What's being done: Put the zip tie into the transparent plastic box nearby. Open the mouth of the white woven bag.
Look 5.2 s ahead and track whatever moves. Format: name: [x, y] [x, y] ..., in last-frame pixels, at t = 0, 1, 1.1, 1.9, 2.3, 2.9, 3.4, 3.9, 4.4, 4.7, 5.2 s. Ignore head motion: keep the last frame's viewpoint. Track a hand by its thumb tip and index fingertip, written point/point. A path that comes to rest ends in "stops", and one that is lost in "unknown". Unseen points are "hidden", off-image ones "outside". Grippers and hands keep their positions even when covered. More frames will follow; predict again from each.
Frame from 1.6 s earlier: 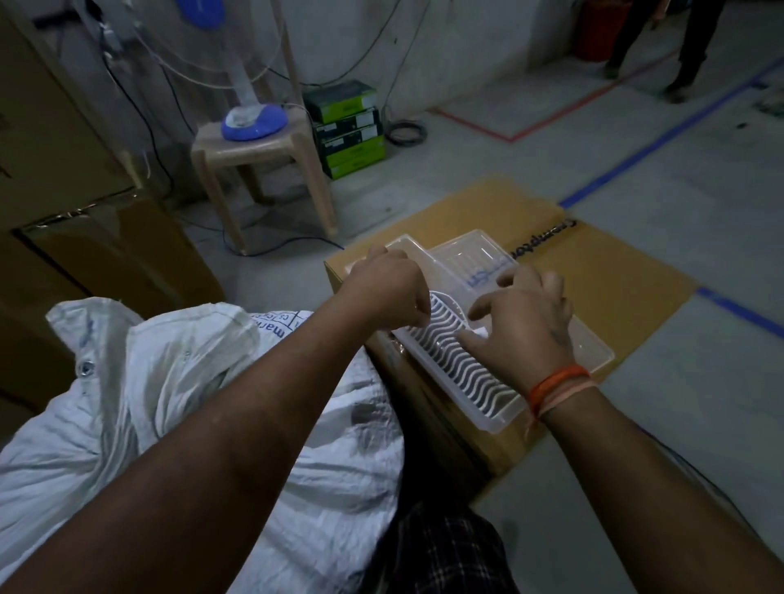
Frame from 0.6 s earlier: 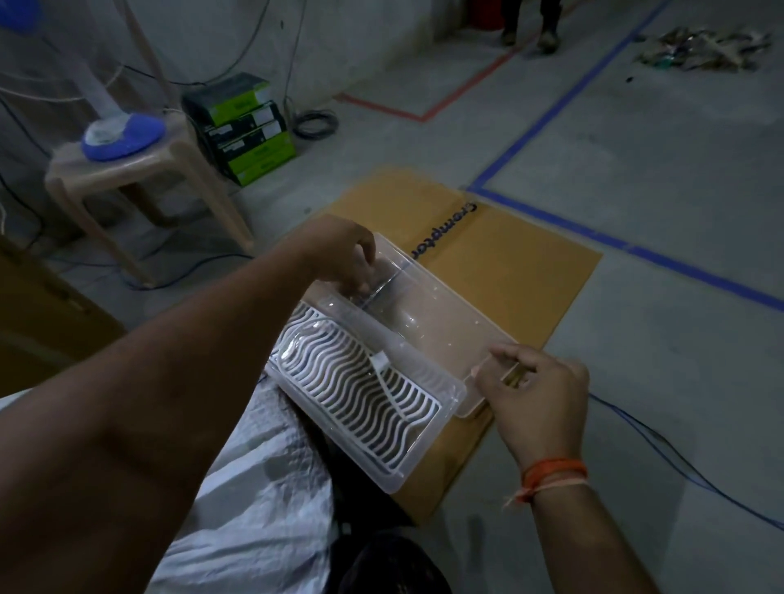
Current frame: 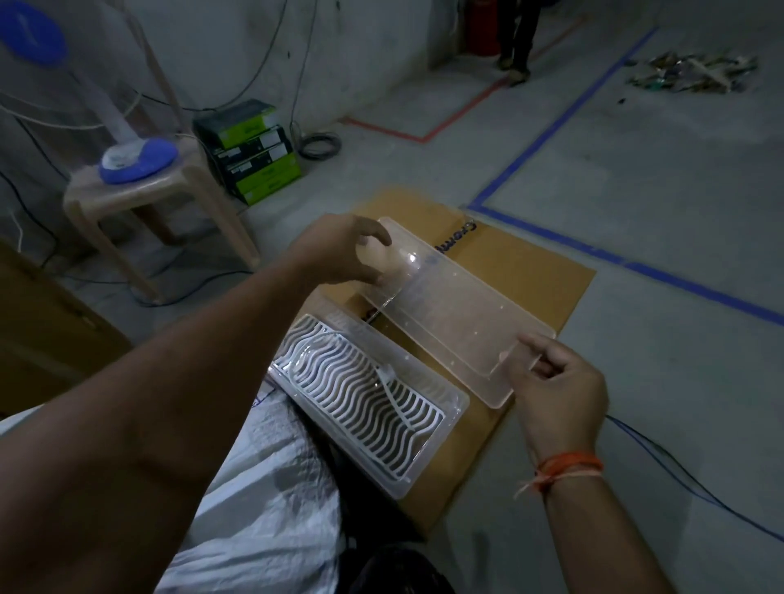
transparent plastic lid: [453, 311] [368, 345] [368, 345] [373, 350] [371, 349] [370, 349] [380, 341] [381, 341] [396, 288] stops
left hand: [385, 282]/[386, 242] [249, 309]/[247, 287] [250, 310]/[248, 286] [263, 321]/[266, 303] [263, 296]/[270, 288] [257, 301]/[266, 295] [243, 334]/[245, 326] [242, 335]/[244, 325] [30, 582]/[33, 548] outside outside
right hand: [507, 354]/[518, 333] [430, 460]/[405, 476] [428, 467]/[403, 487] [409, 505]/[390, 516] [444, 399]/[442, 392] [436, 403]/[439, 390] [398, 457]/[400, 458] [393, 459]/[398, 455] [219, 578]/[216, 567] outside outside

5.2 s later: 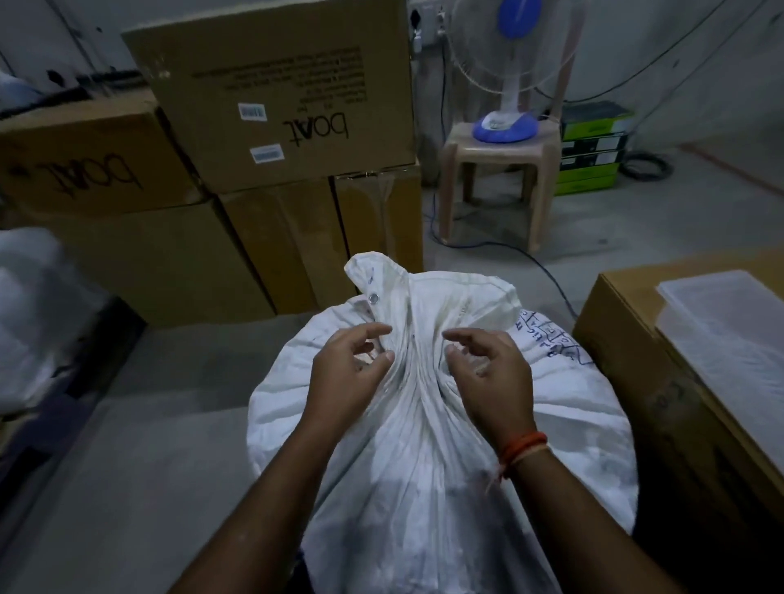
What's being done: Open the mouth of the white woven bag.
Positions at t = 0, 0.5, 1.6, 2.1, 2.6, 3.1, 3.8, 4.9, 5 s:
white woven bag: [429, 429] [425, 433] [428, 446] [425, 443] [434, 441] [431, 424] [430, 400] stops
left hand: [390, 349]/[388, 324] [399, 368]/[394, 340] [282, 454]/[278, 467] [307, 482]/[313, 488] [332, 372]/[327, 356] [356, 329]/[353, 312] [332, 303]/[341, 292] [246, 338]/[255, 319] [245, 337]/[253, 314]
right hand: [451, 349]/[445, 332] [417, 362]/[418, 334] [497, 454]/[493, 446] [490, 507]/[489, 494] [465, 519]/[463, 501] [468, 483]/[464, 436] [463, 300]/[454, 295] [560, 309]/[550, 289] [556, 312]/[546, 290]

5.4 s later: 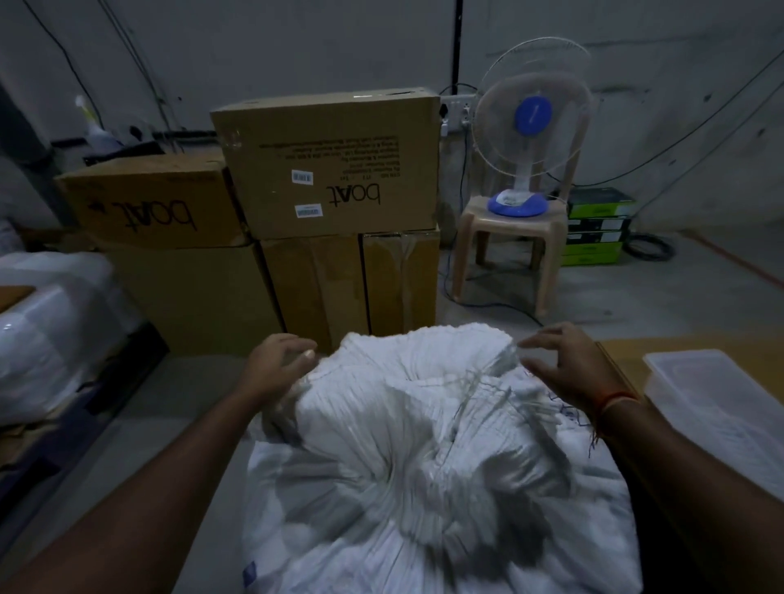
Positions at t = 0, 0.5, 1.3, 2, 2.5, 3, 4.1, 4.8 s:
white woven bag: [435, 472] [423, 460] [426, 478] [420, 559] [428, 539] [431, 526] [433, 525] [429, 540]
left hand: [316, 356]/[314, 350] [335, 380]/[334, 383] [308, 393]/[321, 380] [287, 499]/[335, 465] outside/[372, 565] outside [311, 523]/[305, 501] [293, 537]/[289, 508]
right hand: [525, 362]/[522, 348] [463, 398]/[456, 393] [496, 390]/[478, 381] [494, 575]/[461, 491] outside/[427, 549] outside [516, 525]/[517, 505] [532, 554]/[525, 513]

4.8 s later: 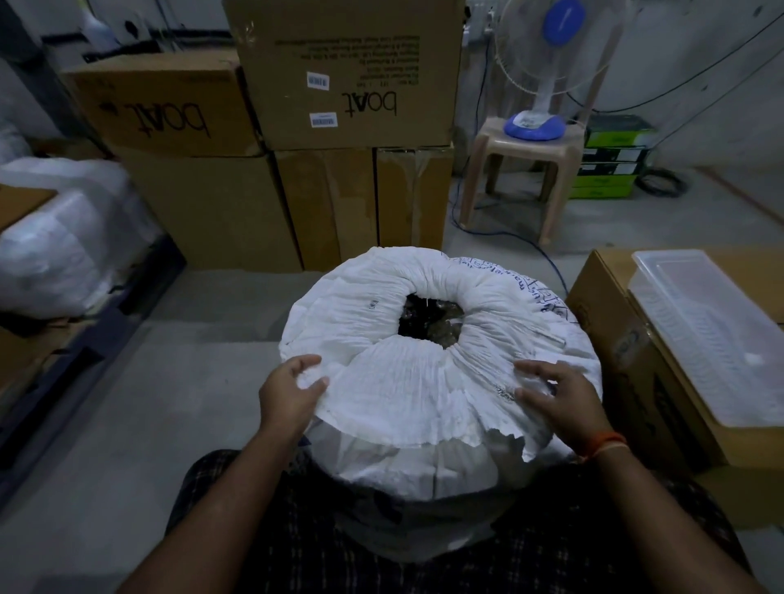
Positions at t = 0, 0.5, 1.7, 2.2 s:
white woven bag: [435, 386] [427, 391] [436, 329] [444, 328]
left hand: [326, 382]/[321, 363] [271, 392]/[281, 365] [369, 267]/[369, 262] [374, 262]/[383, 253]
right hand: [516, 395]/[513, 368] [547, 432]/[540, 395] [497, 285]/[485, 278] [504, 272]/[502, 264]

